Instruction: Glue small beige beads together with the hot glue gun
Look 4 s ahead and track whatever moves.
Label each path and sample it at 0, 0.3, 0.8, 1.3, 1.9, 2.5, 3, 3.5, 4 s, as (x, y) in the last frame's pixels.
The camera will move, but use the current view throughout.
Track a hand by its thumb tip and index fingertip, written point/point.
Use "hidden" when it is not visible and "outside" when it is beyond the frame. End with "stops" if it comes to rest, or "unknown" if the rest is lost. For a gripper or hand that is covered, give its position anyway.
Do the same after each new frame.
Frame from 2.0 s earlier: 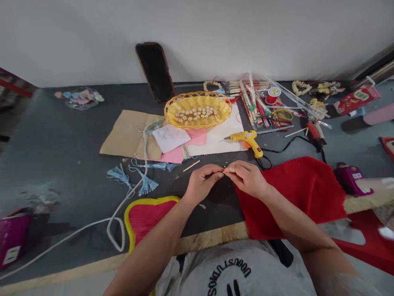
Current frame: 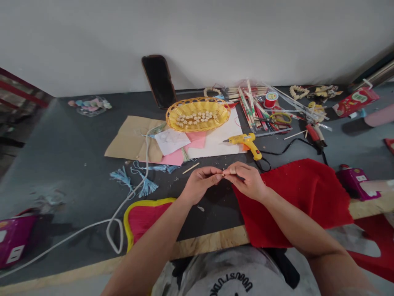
left hand: (223, 177)/(222, 173) (223, 179)/(223, 176) (222, 178)/(222, 177) (223, 179)/(222, 177) (224, 178)/(223, 178) (220, 178)/(218, 176) (225, 186)/(221, 182) (222, 179)/(219, 179) (223, 179)/(223, 178)
right hand: (227, 176)/(223, 176) (227, 177)/(226, 180) (229, 176)/(223, 176) (227, 177)/(224, 179) (231, 172)/(231, 176) (232, 173)/(231, 176) (225, 181)/(222, 182) (239, 165)/(239, 165) (227, 177)/(226, 179)

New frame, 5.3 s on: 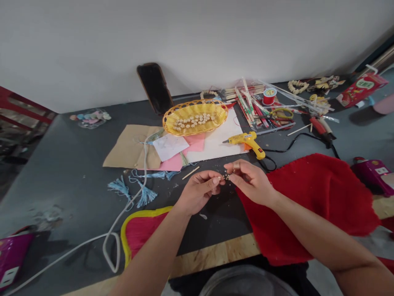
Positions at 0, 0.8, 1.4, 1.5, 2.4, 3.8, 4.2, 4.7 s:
small beige bead cluster: (220, 178) (207, 168) (206, 168) (204, 165) (199, 164) (202, 167) (205, 170) (206, 168)
left hand: (220, 179)/(221, 179) (209, 170)/(209, 172) (207, 169)/(206, 171) (204, 167)/(203, 169) (198, 165)/(198, 168) (203, 169)/(203, 170) (206, 171)/(205, 172) (208, 171)/(206, 172)
right hand: (230, 177)/(224, 168) (233, 185)/(237, 189) (228, 184)/(228, 185) (223, 188)/(226, 190) (270, 170)/(285, 184) unknown

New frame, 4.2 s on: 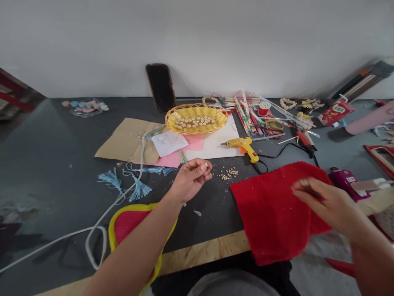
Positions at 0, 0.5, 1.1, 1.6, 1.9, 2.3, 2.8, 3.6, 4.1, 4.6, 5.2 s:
yellow hot glue gun: (244, 144) (244, 143) (249, 139) (266, 141) (253, 150) (242, 157) stops
right hand: (296, 192)/(295, 187) (249, 148)/(253, 152) (252, 149)/(252, 146) (271, 151)/(260, 150) (253, 163)/(246, 162) (245, 167)/(238, 171) (244, 168)/(237, 174) stops

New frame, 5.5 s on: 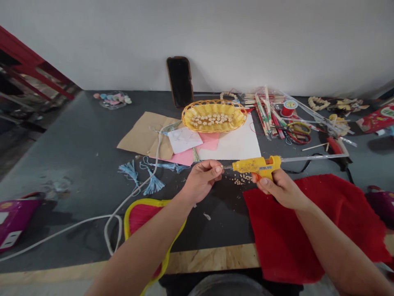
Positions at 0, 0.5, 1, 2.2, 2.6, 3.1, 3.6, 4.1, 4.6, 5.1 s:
yellow hot glue gun: (261, 166) (261, 165) (261, 141) stops
small beige bead cluster: (222, 167) (219, 165) (222, 167) (226, 171) (235, 180) (236, 184) (236, 183) (236, 183) (237, 184) (236, 187)
left hand: (222, 168)/(219, 171) (221, 167)/(218, 170) (224, 170)/(221, 173) (226, 172)/(223, 174) (236, 182)/(233, 185) (239, 187)/(233, 189) (238, 186)/(233, 188) (238, 187)/(232, 189) (238, 186)/(232, 189) (239, 190)/(233, 192)
right hand: (261, 177)/(254, 182) (264, 175)/(256, 180) (265, 148)/(266, 139) (245, 177)/(248, 179) (245, 181)/(245, 184) (241, 185)/(241, 189) (241, 184)/(241, 187) (241, 186)/(242, 189) (242, 187)/(240, 187) (240, 189)/(236, 187)

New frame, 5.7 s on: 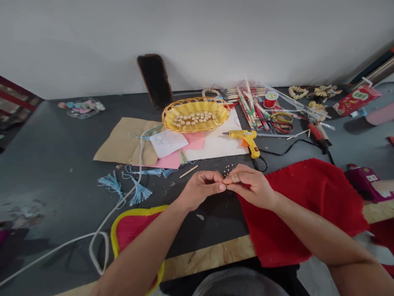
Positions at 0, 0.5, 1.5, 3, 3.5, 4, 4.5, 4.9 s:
small beige bead cluster: (225, 185) (226, 187) (226, 184) (235, 172) (236, 171) (237, 170) (228, 180) (226, 181)
left hand: (227, 187)/(222, 190) (226, 186)/(223, 189) (226, 186)/(226, 187) (218, 175)/(215, 184) (223, 182)/(222, 178) (217, 171)/(213, 186) (225, 183)/(228, 180) (226, 182)/(227, 186)
right hand: (228, 186)/(223, 184) (228, 189)/(225, 186) (229, 186)/(225, 185) (238, 175)/(236, 173) (238, 174)/(236, 172) (239, 172)/(236, 171) (232, 182)/(228, 178) (229, 183)/(225, 181)

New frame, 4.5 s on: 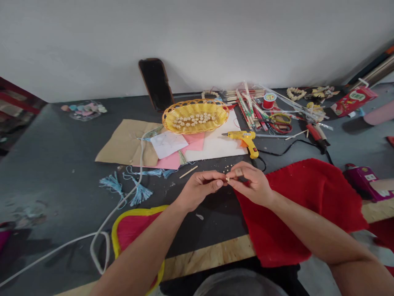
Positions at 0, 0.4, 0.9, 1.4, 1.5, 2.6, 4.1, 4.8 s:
small beige bead cluster: (227, 179) (224, 181) (221, 177) (215, 171) (216, 172) (211, 168) stops
left hand: (224, 182)/(227, 180) (225, 181)/(226, 186) (222, 178)/(221, 178) (217, 172)/(217, 174) (217, 172)/(218, 174) (211, 168)/(211, 173) stops
right hand: (230, 182)/(227, 178) (228, 183)/(224, 181) (233, 176)/(228, 163) (245, 167)/(245, 175) (237, 179)/(239, 186) (236, 182)/(237, 187) (234, 184)/(235, 187) (247, 163)/(247, 171)

